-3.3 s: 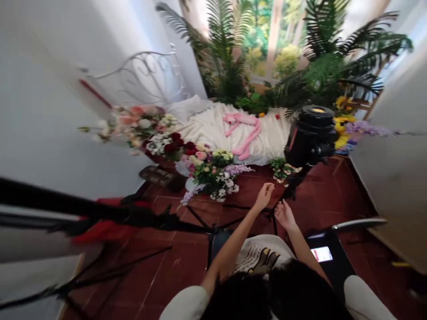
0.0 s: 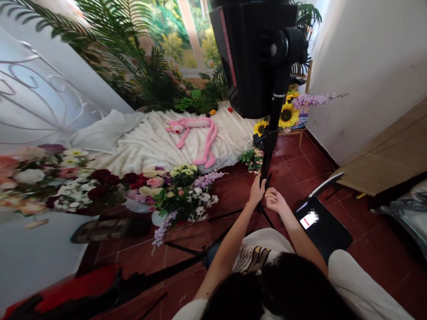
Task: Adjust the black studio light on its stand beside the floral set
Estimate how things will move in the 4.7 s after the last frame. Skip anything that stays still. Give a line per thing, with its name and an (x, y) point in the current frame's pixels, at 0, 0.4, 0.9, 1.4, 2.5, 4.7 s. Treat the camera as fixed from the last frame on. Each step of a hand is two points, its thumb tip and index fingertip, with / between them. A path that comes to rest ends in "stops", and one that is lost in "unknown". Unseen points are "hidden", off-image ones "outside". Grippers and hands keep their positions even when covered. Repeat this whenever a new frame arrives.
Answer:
black LED studio light on stand: (259, 58) (257, 62) (259, 68) stops
left hand: (264, 179)/(264, 174) (264, 179)/(264, 175) (236, 215)/(238, 214) (147, 282)/(141, 285) (115, 294)/(109, 289) (110, 301)/(99, 296)
right hand: (269, 190)/(273, 190) (269, 190)/(273, 187) (255, 191)/(252, 191) (178, 223)/(178, 228) (128, 271)/(108, 283) (93, 277)/(109, 270)

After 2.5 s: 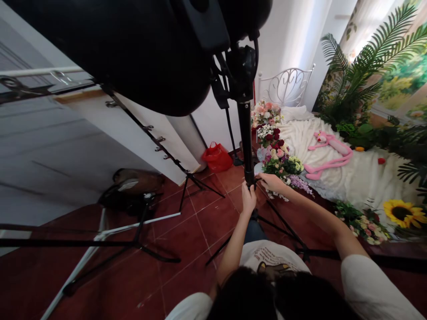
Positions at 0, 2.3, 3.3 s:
black LED studio light on stand: (394, 262) (394, 262) outside
black dome lamp on stand: (223, 53) (247, 75) (244, 162)
left hand: (252, 185)/(250, 180) (251, 186)/(249, 179) (383, 258)/(383, 259)
right hand: (261, 184)/(256, 179) (255, 171)/(256, 174) (354, 267)/(357, 268)

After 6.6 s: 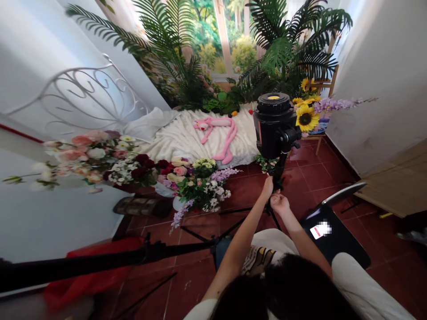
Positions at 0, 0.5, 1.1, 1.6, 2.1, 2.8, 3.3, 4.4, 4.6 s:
black LED studio light on stand: (276, 127) (266, 148) stops
left hand: (272, 173)/(276, 177) (198, 222)/(205, 220) (135, 258)/(139, 248) (135, 259)/(139, 248) (136, 258)/(140, 248) (140, 255)/(126, 257) (141, 255)/(136, 250) (142, 254)/(136, 249) (147, 255)/(135, 254)
right hand: (276, 194)/(280, 192) (247, 195)/(249, 193) (137, 241)/(154, 235) (144, 245)/(141, 241) outside (85, 285)/(95, 266) (120, 244)/(116, 243) unknown

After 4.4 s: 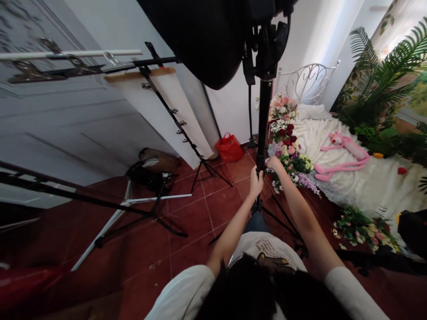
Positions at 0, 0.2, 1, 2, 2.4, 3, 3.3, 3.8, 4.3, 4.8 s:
black LED studio light on stand: (414, 231) (414, 231) (414, 231) outside outside outside outside outside outside (387, 259)
black dome lamp on stand: (247, 40) (245, 38) (263, 150) stops
left hand: (261, 171)/(260, 166) (261, 174)/(258, 167) (349, 239)/(352, 239) (372, 262)/(363, 261) (369, 263)/(365, 263) (372, 262)/(374, 261) (371, 261)/(376, 260) (372, 262)/(376, 260) (363, 256)/(367, 255) (272, 183)/(272, 186)

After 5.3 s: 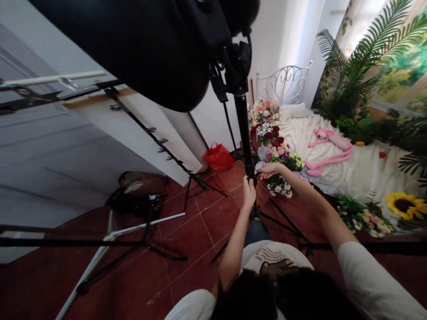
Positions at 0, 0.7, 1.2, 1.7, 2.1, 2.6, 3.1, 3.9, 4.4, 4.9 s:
black LED studio light on stand: (394, 249) (394, 249) (394, 249) (394, 249) (394, 249) (394, 249) (394, 249) (394, 249) outside outside
black dome lamp on stand: (217, 49) (214, 52) (223, 23) (241, 73) (241, 75) (243, 78) (241, 75) (254, 161) stops
left hand: (251, 179)/(251, 175) (250, 179)/(251, 176) (251, 180)/(250, 174) (250, 179)/(250, 174) (251, 179)/(250, 174) (251, 179)/(250, 174) (251, 184)/(248, 178) (339, 227)/(341, 226) (372, 240)/(372, 247) (374, 246)/(373, 247)
right hand: (253, 169)/(259, 172) (259, 172)/(258, 171) (244, 166)/(246, 163) (257, 166)/(254, 160) (260, 173)/(259, 170) (256, 169)/(257, 165) (259, 170)/(260, 172) (343, 246)/(342, 244) (363, 263)/(354, 257) (361, 259)/(364, 269)

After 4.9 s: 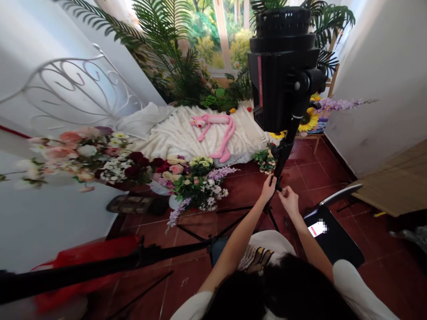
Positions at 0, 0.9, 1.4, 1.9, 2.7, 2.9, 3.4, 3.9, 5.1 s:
black LED studio light on stand: (283, 76) (276, 125) (274, 127) (273, 128) (273, 132) stops
right hand: (277, 192)/(283, 194) (271, 175)/(277, 167) (272, 178)/(277, 170) (283, 188)/(278, 196) (255, 197)/(253, 197) (226, 203)/(225, 206) (125, 251)/(144, 241) (140, 248)/(134, 244) (94, 293)/(83, 270)

